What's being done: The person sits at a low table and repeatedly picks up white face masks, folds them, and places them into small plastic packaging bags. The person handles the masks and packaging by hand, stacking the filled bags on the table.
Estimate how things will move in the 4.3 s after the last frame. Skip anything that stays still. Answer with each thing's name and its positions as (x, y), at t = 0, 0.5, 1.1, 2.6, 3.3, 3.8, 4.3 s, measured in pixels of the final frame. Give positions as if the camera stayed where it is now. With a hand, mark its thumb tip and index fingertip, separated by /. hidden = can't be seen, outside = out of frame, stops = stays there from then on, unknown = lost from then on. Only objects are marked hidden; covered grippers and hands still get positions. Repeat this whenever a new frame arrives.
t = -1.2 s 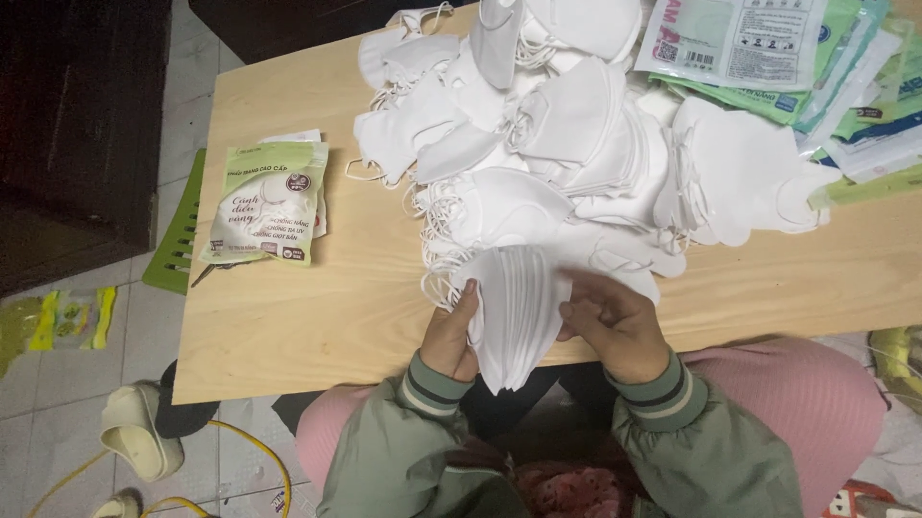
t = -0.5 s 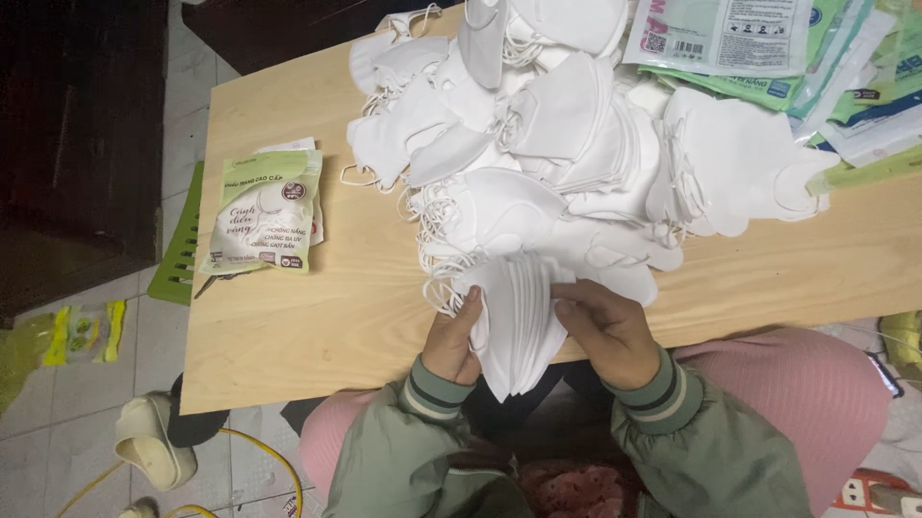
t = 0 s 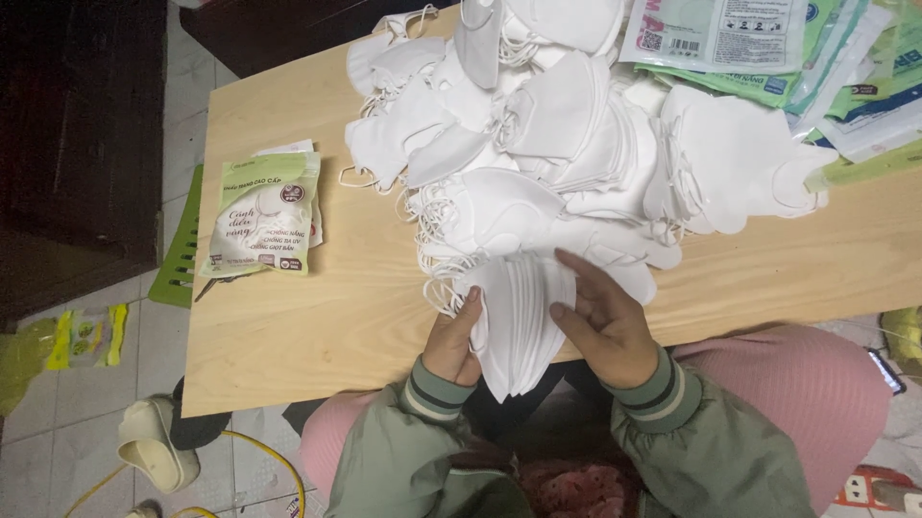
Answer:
left hand: (475, 297)/(486, 274) (474, 296)/(489, 276) (477, 294)/(489, 274) (478, 297)/(489, 276) (482, 298)/(490, 274) (484, 297)/(488, 279) (510, 343)/(506, 289)
right hand: (562, 315)/(563, 266) (551, 334)/(551, 289) (547, 328)/(547, 289) (553, 323)/(555, 269) (558, 314)/(552, 274) (549, 333)/(572, 252) (559, 341)/(555, 270)

